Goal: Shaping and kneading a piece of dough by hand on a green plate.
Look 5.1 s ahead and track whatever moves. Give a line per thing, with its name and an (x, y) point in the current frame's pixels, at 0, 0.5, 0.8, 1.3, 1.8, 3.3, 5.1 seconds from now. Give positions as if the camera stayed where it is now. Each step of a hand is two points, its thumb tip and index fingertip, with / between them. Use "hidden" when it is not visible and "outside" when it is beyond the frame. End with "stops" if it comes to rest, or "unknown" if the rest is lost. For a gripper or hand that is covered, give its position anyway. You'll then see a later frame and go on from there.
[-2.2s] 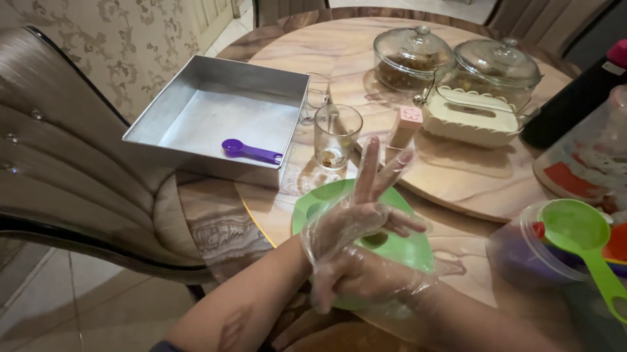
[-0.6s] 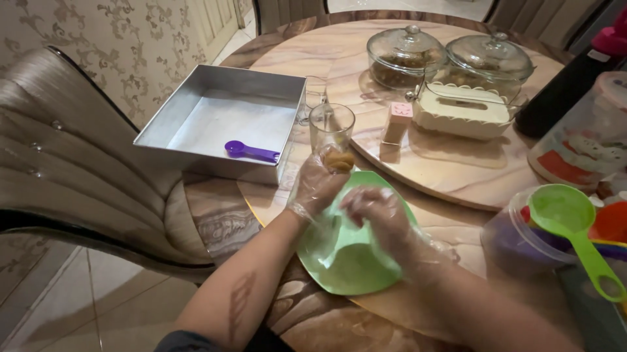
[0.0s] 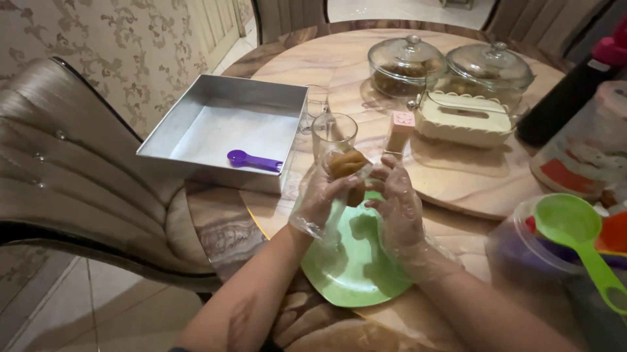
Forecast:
brown dough lump: (350, 173) (383, 169) (375, 186) (381, 201) (379, 208) (353, 177) (362, 188)
left hand: (362, 182)/(361, 167) (383, 193)/(392, 175) (356, 165)/(362, 164) (355, 167)/(363, 173) (351, 157)/(334, 120) (362, 198)/(373, 168) (346, 169)/(354, 164)
right hand: (391, 180)/(386, 155) (405, 166)/(384, 164) (403, 167)/(372, 165) (405, 164)/(379, 185) (399, 168)/(377, 190) (344, 194)/(340, 191) (342, 204)/(352, 166)

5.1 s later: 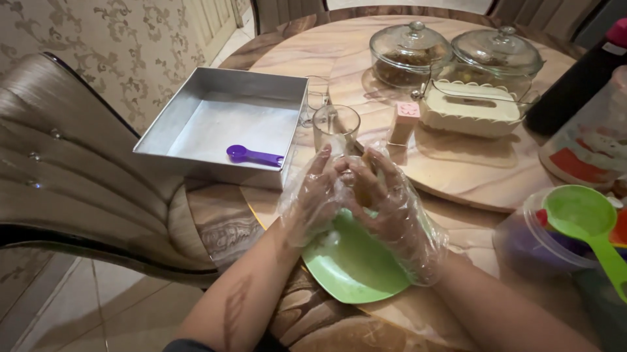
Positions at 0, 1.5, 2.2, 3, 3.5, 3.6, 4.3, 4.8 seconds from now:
brown dough lump: (362, 181) (358, 186) (360, 195) (357, 202) stops
left hand: (345, 161)/(353, 156) (341, 134)/(354, 149) (326, 141)/(356, 161) (323, 138)/(351, 158) (322, 137)/(353, 158) (321, 137)/(352, 158) (355, 143)/(368, 159) (367, 157)/(360, 181)
right hand: (342, 197)/(352, 158) (347, 198)/(333, 169) (347, 197)/(340, 175) (351, 202)/(340, 187) (351, 200)/(343, 195) (353, 203)/(336, 195) (339, 201)/(350, 162) (355, 184)/(380, 142)

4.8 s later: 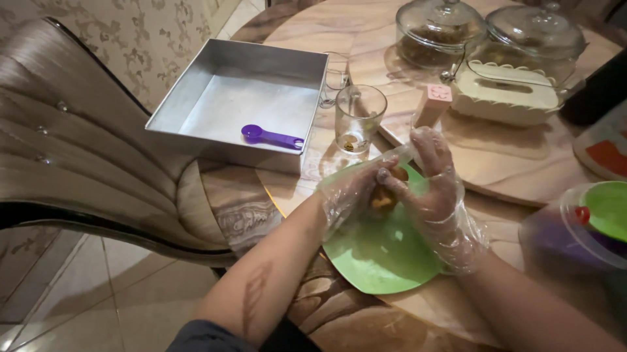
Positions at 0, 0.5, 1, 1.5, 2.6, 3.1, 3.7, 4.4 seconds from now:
brown dough lump: (386, 193) (370, 155) (367, 158) (390, 152) (420, 165) (418, 164) (429, 178) (382, 180)
left hand: (399, 148)/(390, 173) (382, 169)/(383, 154) (369, 148)/(361, 141) (359, 116)/(378, 133) (342, 119)/(378, 138) (345, 121)/(386, 139) (351, 124)/(380, 136) (372, 139)/(393, 157)
right hand: (380, 175)/(412, 131) (404, 165)/(423, 134) (398, 169)/(414, 136) (392, 170)/(418, 131) (414, 155)/(416, 142) (396, 175)/(416, 142) (412, 182)/(420, 182) (378, 200)/(383, 169)

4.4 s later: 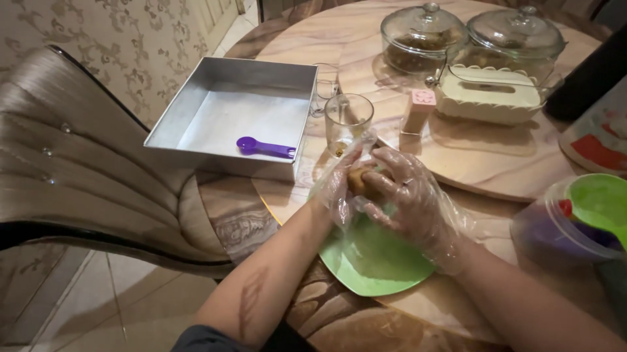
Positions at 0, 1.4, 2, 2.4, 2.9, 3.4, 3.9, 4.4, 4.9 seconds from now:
brown dough lump: (364, 182) (389, 177) (399, 181) (403, 186) hidden hidden hidden (378, 188) (378, 188)
left hand: (353, 144)/(374, 159) (325, 129)/(382, 137) (327, 130)/(368, 140) (335, 136)/(379, 155) (273, 128)/(332, 117) (291, 126)/(342, 100) (344, 120)/(386, 88) (375, 124)/(371, 103) (427, 166)/(423, 125)
right hand: (361, 202)/(364, 171) (362, 191)/(369, 160) (378, 182)/(381, 170) (384, 165)/(394, 164) (370, 174)/(369, 157) (328, 231)/(330, 185) (349, 210)/(341, 215) (286, 347)/outside (361, 231)/(342, 189)

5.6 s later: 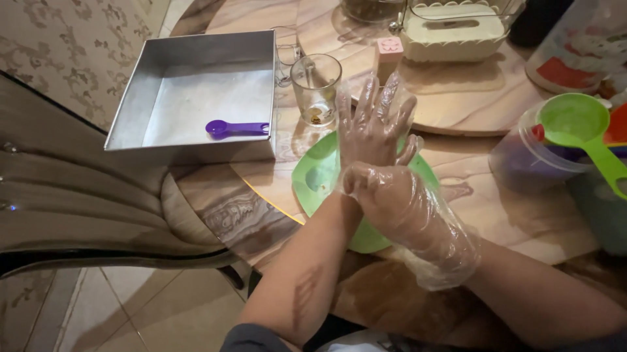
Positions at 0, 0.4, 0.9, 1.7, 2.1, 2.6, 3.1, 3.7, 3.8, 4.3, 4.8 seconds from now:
left hand: (412, 137)/(414, 102) (410, 131)/(412, 92) (403, 121)/(403, 86) (411, 125)/(422, 80) (417, 124)/(400, 78) (506, 199)/(521, 158) (472, 161)/(479, 167) (498, 171)/(506, 145) (479, 160)/(481, 147) (484, 185)/(493, 184) (491, 207)/(499, 196)
right hand: (351, 186)/(350, 188) (337, 209)/(343, 211) (356, 231)/(338, 219) (304, 238)/(312, 207) (339, 246)/(310, 238) (537, 24)/outside (523, 53)/(550, 0) (413, 97)/(422, 43) (408, 102)/(419, 51) (380, 107)/(407, 91) (390, 111)/(390, 84)

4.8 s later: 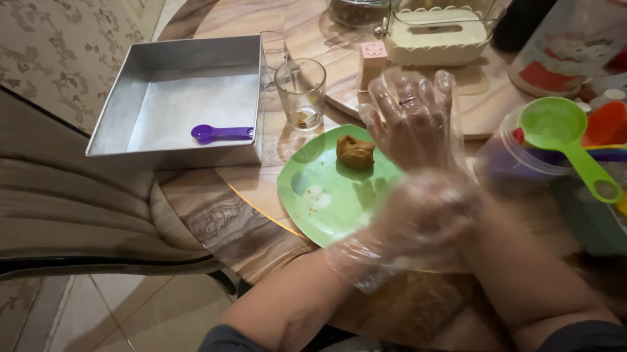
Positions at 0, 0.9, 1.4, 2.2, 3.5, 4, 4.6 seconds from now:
brown dough lump: (355, 153) hidden hidden hidden (360, 140) (358, 148) (324, 146)
left hand: (466, 209)/(473, 199) (405, 127)/(401, 101) (414, 132)/(408, 95) (376, 119)/(404, 118) (355, 111)/(368, 120) (373, 130)/(368, 135) (313, 105)/(314, 112)
right hand: (371, 114)/(369, 88) (368, 130)/(370, 104) (378, 134)/(380, 107) (355, 134)/(360, 105) (353, 161)/(358, 145) (338, 164)/(333, 153) (334, 164)/(334, 150)

